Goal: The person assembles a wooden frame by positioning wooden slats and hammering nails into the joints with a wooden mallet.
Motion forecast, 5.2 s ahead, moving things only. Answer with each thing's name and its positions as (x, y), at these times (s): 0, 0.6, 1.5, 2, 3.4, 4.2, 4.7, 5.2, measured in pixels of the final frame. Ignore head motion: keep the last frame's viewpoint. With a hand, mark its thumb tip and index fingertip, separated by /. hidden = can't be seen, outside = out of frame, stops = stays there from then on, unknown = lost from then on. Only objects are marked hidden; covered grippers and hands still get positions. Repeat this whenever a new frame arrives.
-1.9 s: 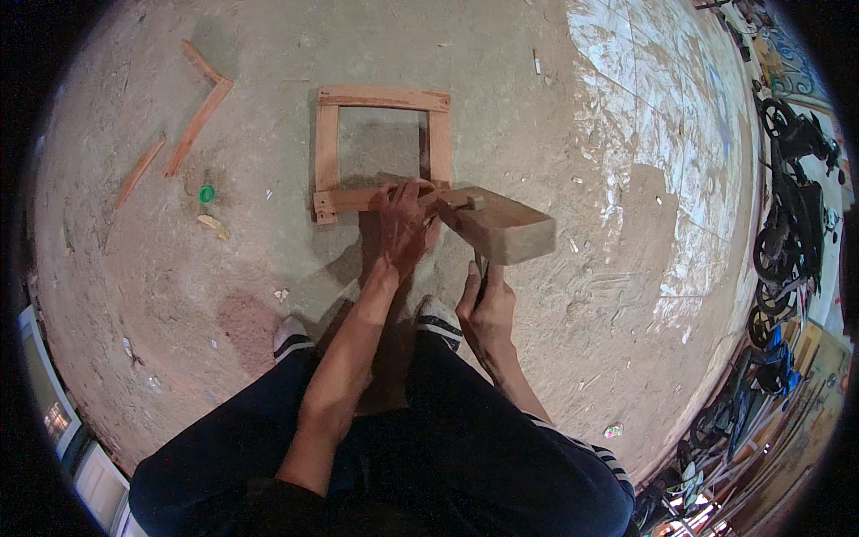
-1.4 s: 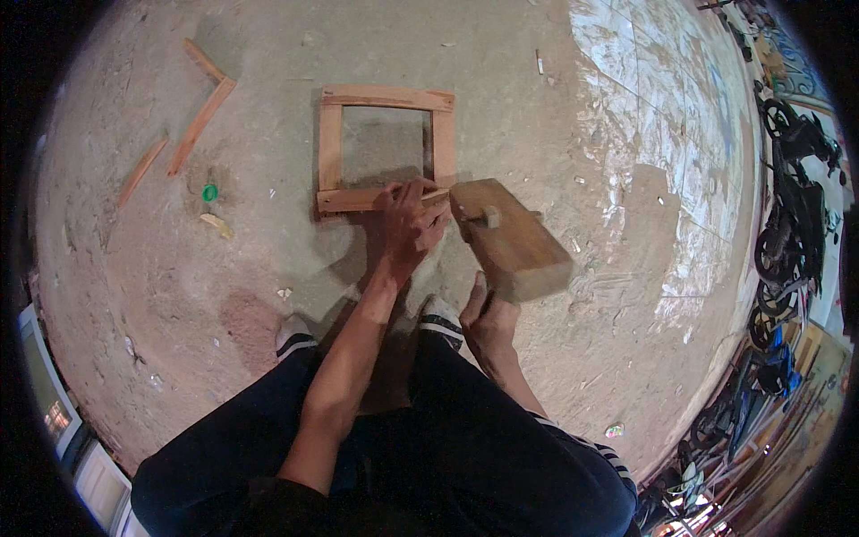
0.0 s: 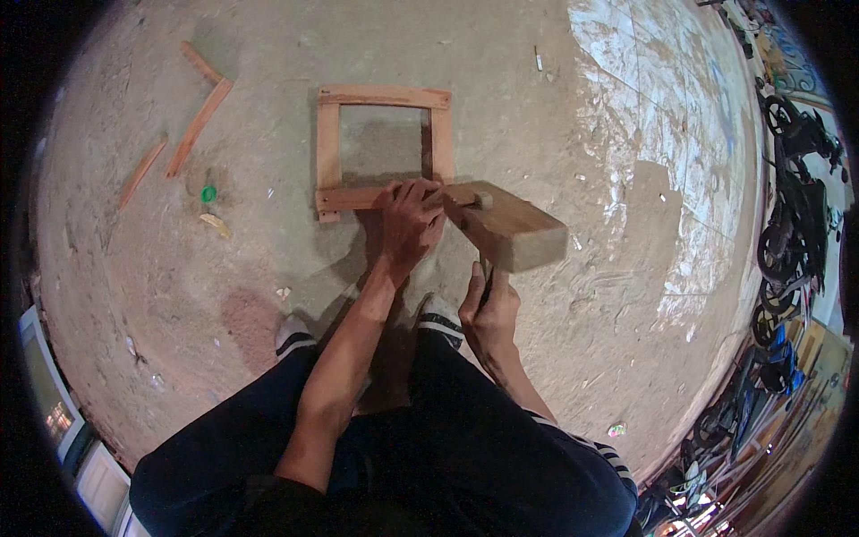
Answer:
wooden mallet: (505, 228) (538, 236) (488, 233) (541, 241) (503, 238) (508, 232) (524, 237) (508, 230)
left hand: (439, 215)/(443, 198) (446, 209)/(451, 193) (442, 212)/(446, 201) (450, 209)/(443, 172) (446, 213)/(444, 198) (443, 209)/(442, 199) (448, 207)/(454, 195) (445, 209)/(447, 198)
right hand: (475, 272)/(481, 262) (502, 271)/(505, 268) (466, 282)/(472, 267) (516, 272)/(520, 257) (478, 276)/(486, 267) (477, 278)/(481, 260) (488, 273)/(492, 267) (475, 274)/(477, 266)

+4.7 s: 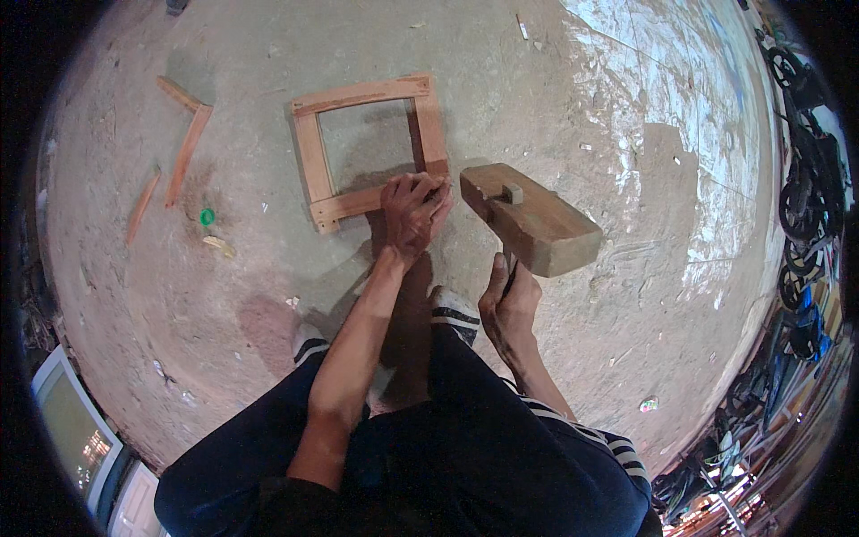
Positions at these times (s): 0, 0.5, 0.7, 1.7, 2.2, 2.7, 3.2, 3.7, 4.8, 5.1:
wooden mallet: (528, 220) (510, 214) (499, 218) (525, 235) (522, 227) (528, 223) (515, 213) (503, 226) (508, 218) (495, 212)
right hand: (493, 262)/(497, 255) (480, 264)/(481, 255) (481, 263)/(484, 252) (486, 263)/(488, 259) (485, 269)/(489, 255) (493, 261)/(497, 259) (481, 261)/(486, 247) (475, 264)/(481, 249) (479, 255)/(482, 242) (477, 254)/(485, 238)

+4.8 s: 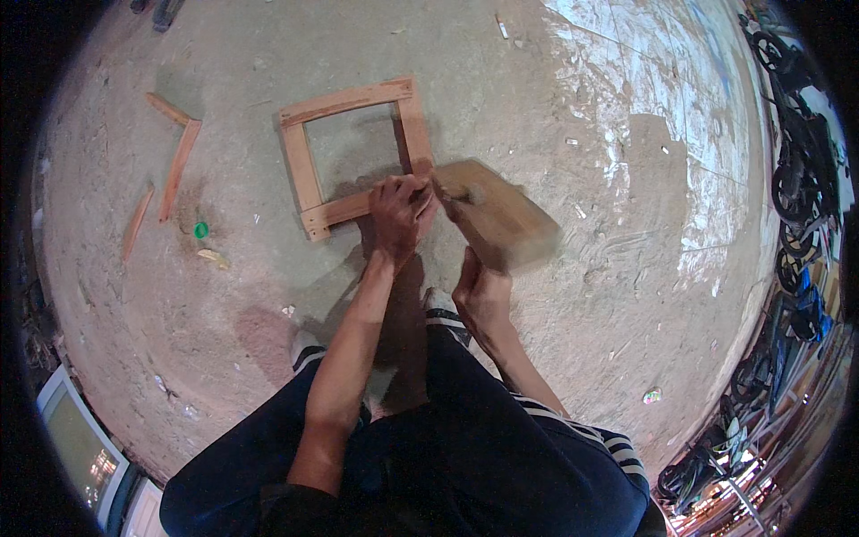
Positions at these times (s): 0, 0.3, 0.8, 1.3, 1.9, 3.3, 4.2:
wooden mallet: (495, 216) (483, 211) (527, 213) (505, 205) (495, 204) (485, 207) (514, 199)
right hand: (469, 254)/(471, 241) (467, 254)/(474, 237) (493, 253)/(493, 244) (473, 256)/(480, 241) (471, 254)/(476, 237) (472, 251)/(475, 242) (490, 248)/(493, 238)

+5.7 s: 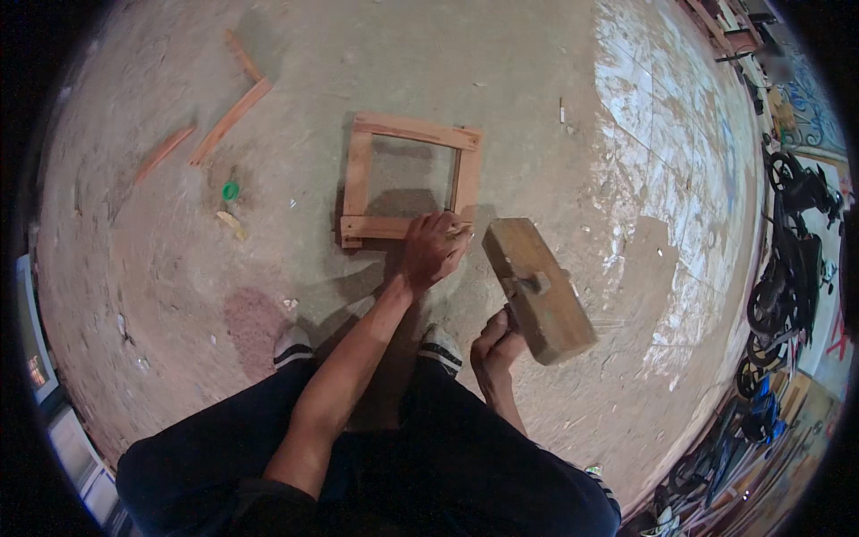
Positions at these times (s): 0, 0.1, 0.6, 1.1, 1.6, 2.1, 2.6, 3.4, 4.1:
wooden mallet: (538, 290) (527, 258) (538, 276) (529, 271) (507, 261) (515, 262) (537, 267) (527, 256) (512, 256)
right hand: (498, 305)/(500, 300) (500, 297)/(499, 298) (500, 307)/(497, 307) (492, 300)/(496, 297) (480, 305)/(483, 300) (485, 299)/(488, 292) (497, 297)/(495, 302) (495, 290)/(497, 289) (496, 296)/(498, 290)

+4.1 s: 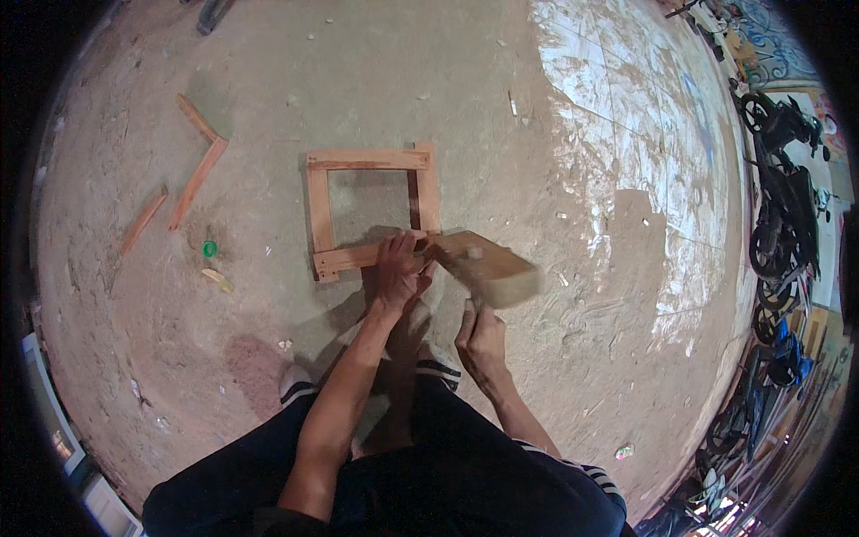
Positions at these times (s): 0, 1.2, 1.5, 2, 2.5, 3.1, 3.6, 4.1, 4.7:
wooden mallet: (482, 267) (545, 122) (538, 101) (581, 113) (469, 165) (405, 187) (405, 187) (405, 187) (417, 166)
thin wooden peg: hidden (427, 241) (429, 243) (429, 244) (429, 247) (428, 251) (431, 259) (431, 250) (434, 244)
left hand: (435, 251)/(442, 240) (434, 258)/(440, 242) (435, 259)/(440, 246) (435, 261)/(439, 247) (436, 259)/(437, 250) (433, 263)/(436, 251) (436, 272)/(441, 259) (436, 261)/(443, 247) (439, 257)/(436, 252)
right hand: (478, 307)/(480, 302) (531, 151)/(537, 155) (529, 133)/(538, 131) (562, 140)/(569, 145) (473, 212)/(481, 183) (528, 143)/(539, 133) (567, 116)/(574, 124) (557, 182)/(549, 171) (440, 198)/(446, 184)

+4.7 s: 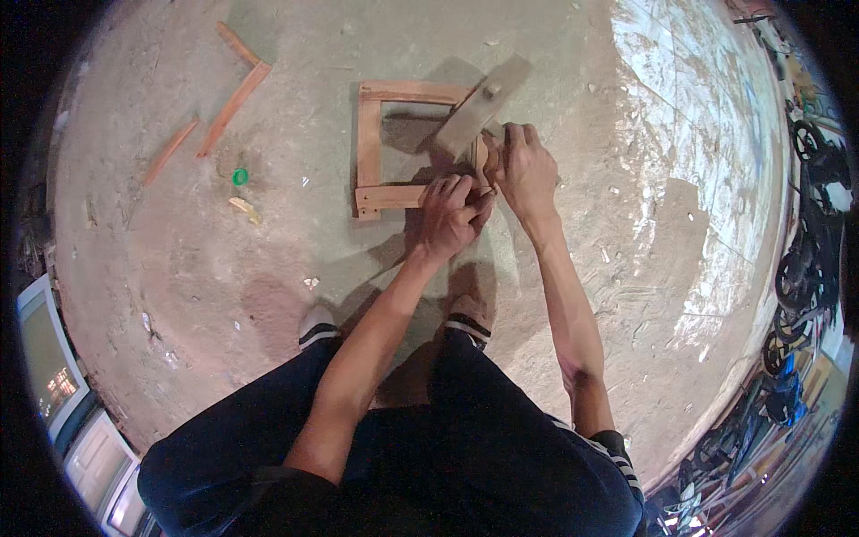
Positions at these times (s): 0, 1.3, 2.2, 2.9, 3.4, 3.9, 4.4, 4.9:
wooden mallet: (482, 110) (560, 232) (576, 239) (554, 224) (577, 232) (561, 237) (545, 243) (567, 246)
left hand: (488, 209)/(486, 204) (484, 205)/(491, 196) (483, 209)/(487, 199) (475, 208)/(484, 189) (469, 214)/(479, 190) (281, 299)/(304, 290) (288, 292)/(301, 283) (228, 375)/(225, 355)
right hand: (498, 148)/(506, 135) (537, 260)/(550, 246) (544, 263)/(547, 256) (550, 249)/(534, 252) (572, 255)/(555, 256) (550, 257)/(533, 260) (519, 267)/(518, 258) (539, 269)/(531, 267)

